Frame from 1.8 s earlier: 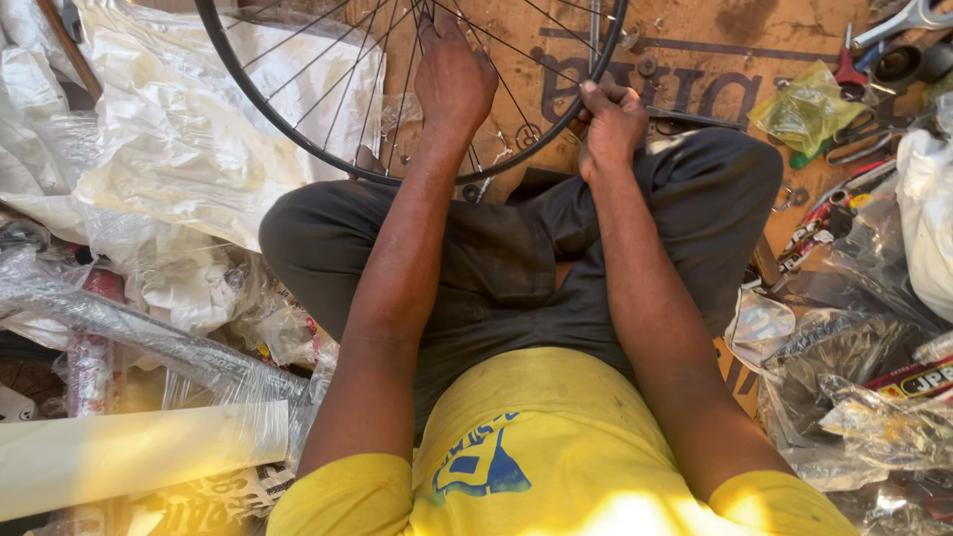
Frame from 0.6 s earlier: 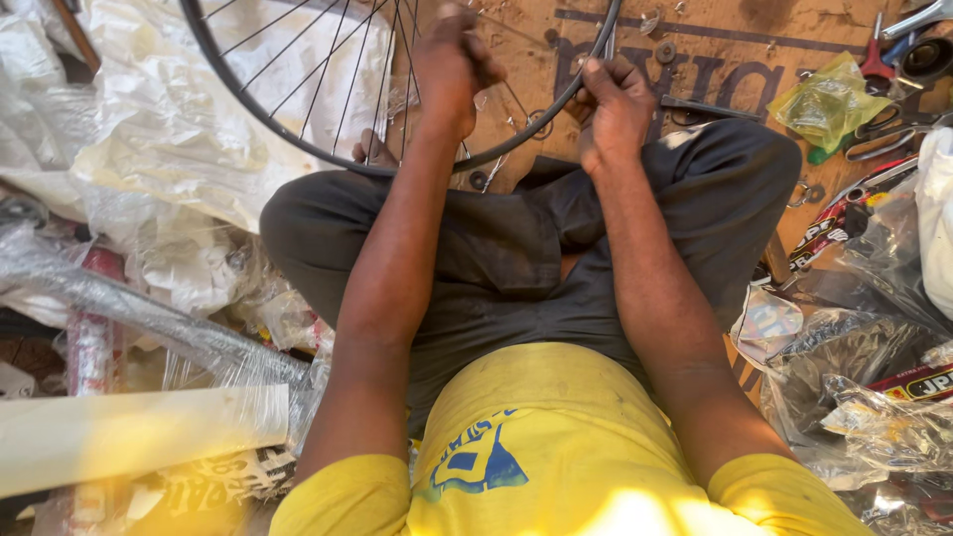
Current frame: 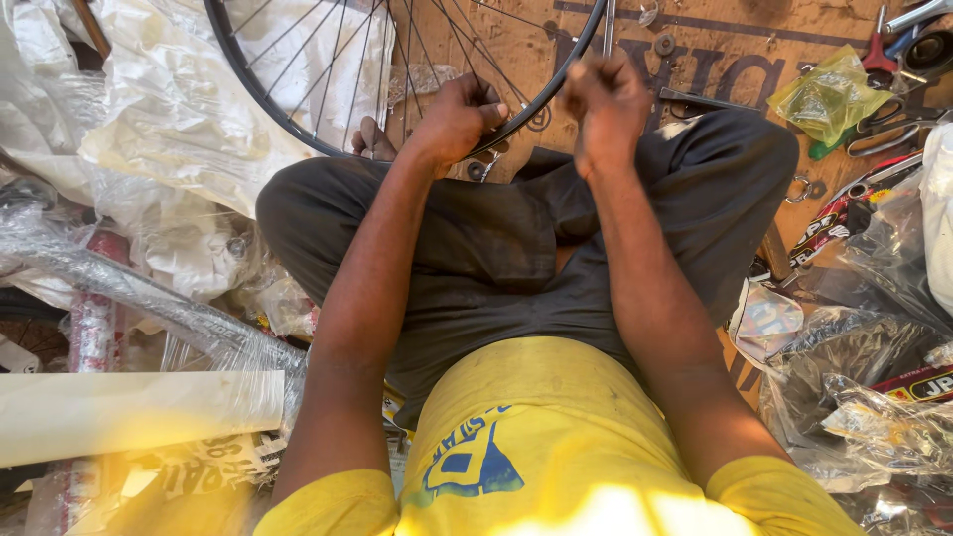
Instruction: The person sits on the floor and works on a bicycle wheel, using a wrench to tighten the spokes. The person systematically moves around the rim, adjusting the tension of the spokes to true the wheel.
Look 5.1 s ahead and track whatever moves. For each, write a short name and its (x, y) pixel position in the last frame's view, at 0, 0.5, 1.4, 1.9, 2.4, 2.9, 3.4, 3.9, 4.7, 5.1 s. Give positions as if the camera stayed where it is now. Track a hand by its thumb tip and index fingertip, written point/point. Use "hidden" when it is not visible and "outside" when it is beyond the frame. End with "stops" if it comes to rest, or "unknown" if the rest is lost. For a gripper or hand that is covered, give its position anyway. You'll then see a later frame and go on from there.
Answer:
left hand: (508, 102)/(498, 103) (528, 61)/(510, 57) (525, 76)/(507, 61) (540, 67)/(532, 67) (547, 62)/(527, 82) (540, 111)/(535, 111) (545, 115)/(533, 120) (531, 121)/(527, 104) (533, 99)/(530, 93) (543, 66)/(540, 80)
right hand: (573, 68)/(583, 69) (542, 102)/(547, 99) (535, 92)/(551, 84) (542, 92)/(551, 83) (562, 78)/(570, 75) (644, 66)/(647, 50) (626, 59)/(630, 52) (611, 62)/(616, 56) (616, 58)/(616, 46) (555, 106)/(555, 98)

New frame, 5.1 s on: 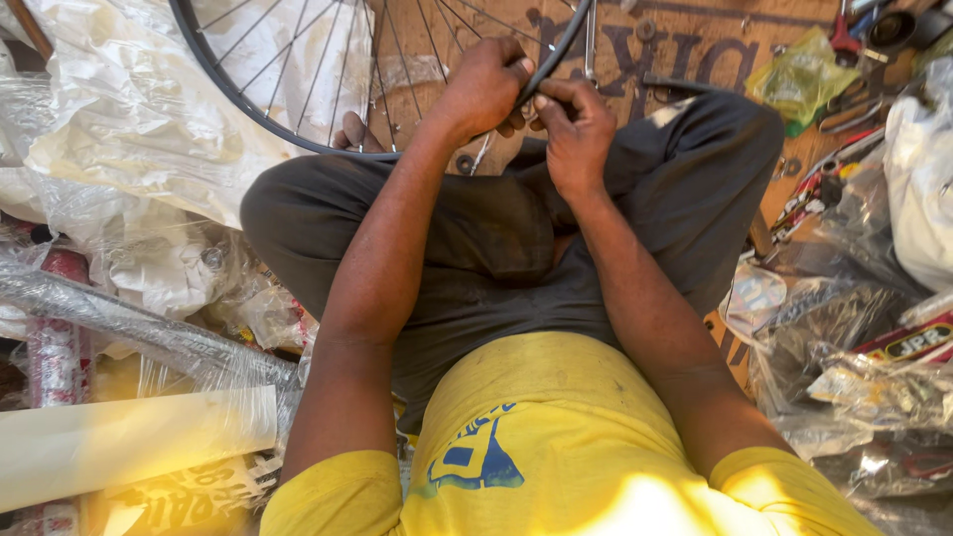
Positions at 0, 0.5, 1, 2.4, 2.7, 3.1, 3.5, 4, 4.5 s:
black spoked bicycle wheel: (384, 36) (383, 36) (386, 34) (390, 43) (393, 34) (399, 9) (399, 10) (404, 9) (399, 16)
left hand: (530, 56)/(526, 71) (532, 59)/(528, 73) (529, 59)/(527, 75) (528, 74)/(511, 87) (528, 76)/(509, 90) (531, 83)/(518, 99) (533, 90)/(523, 99) (537, 85)/(522, 97) (536, 82)/(517, 96)
right hand: (543, 97)/(543, 88) (537, 97)/(541, 95) (535, 92)/(543, 93) (531, 101)/(536, 98) (533, 111)/(535, 100) stops

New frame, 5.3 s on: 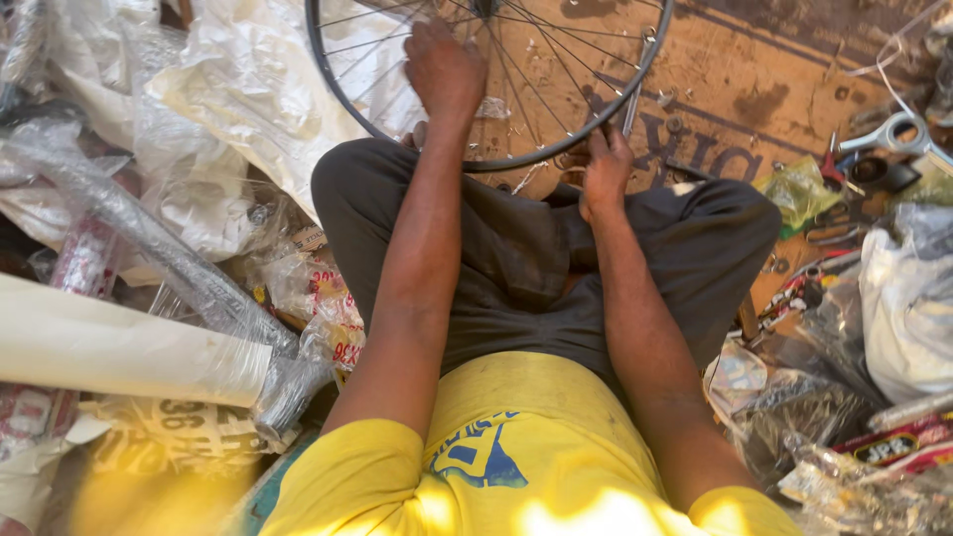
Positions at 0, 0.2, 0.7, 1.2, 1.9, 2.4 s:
black spoked bicycle wheel: (487, 37) (494, 28) outside hidden hidden hidden
left hand: (466, 45)/(443, 28) (469, 46)/(456, 40) (404, 2)/(392, 1) (1, 222)/outside (42, 349)/(25, 356) (204, 249)/(166, 233)
right hand: (595, 133)/(590, 124) (592, 145)/(589, 144) (582, 132)/(568, 136) (439, 207)/(432, 200) (453, 186)/(450, 181) (573, 197)/(565, 188)

